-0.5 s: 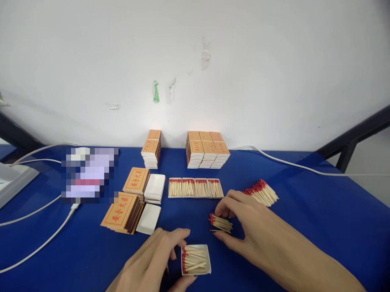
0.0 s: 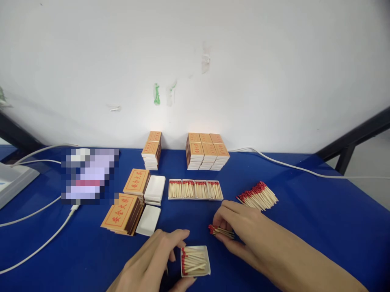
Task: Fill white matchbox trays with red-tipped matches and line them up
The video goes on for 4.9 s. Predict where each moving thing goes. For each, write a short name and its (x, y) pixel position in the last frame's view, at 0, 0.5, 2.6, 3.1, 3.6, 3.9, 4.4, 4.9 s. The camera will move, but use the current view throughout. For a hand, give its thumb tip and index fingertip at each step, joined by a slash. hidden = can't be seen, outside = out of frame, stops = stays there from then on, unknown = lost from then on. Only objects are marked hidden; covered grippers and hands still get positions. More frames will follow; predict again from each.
white matchbox tray: hidden (196, 259) (200, 256) (194, 267) (196, 264) (196, 263) (192, 270) (193, 250)
bunch of red-tipped matches: (222, 232) (215, 229) (199, 254) hidden hidden hidden hidden hidden
right hand: (217, 228)/(219, 237) (208, 230)/(209, 234) (194, 239)/(196, 241) (196, 260)/(194, 246) (192, 254)/(187, 236) (191, 254)/(187, 238) outside/(188, 247) (202, 261)/(185, 239)

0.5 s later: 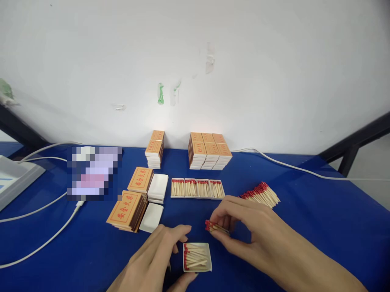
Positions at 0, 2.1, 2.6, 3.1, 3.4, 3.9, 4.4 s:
white matchbox tray: (197, 257) (202, 254) (196, 265) (198, 261) (198, 260) (194, 268) (195, 248)
bunch of red-tipped matches: (217, 228) (201, 252) hidden hidden hidden hidden hidden
right hand: (209, 229)/(211, 233) (196, 237)/(198, 239) (197, 257)/(196, 245) (194, 251)/(189, 234) (193, 252)/(189, 237) outside/(190, 245) (204, 259)/(187, 237)

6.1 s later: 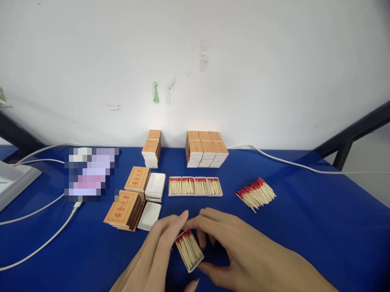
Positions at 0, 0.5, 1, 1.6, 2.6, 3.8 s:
white matchbox tray: (190, 251) (193, 254) (194, 255) (194, 255) (195, 254) (198, 253)
pinch of a few red-tipped matches: hidden (246, 203) (246, 202) (240, 203) (198, 258) hidden
left hand: (188, 265)/(188, 212) (185, 270)/(194, 219) (185, 270)/(193, 219) (185, 268)/(192, 219) (183, 262)/(192, 220) (176, 257)/(198, 225)
right hand: (207, 263)/(187, 245) (255, 207)/(250, 206) (255, 206)/(253, 210) (248, 206)/(249, 211) (207, 242)/(207, 254) (209, 239)/(204, 239)

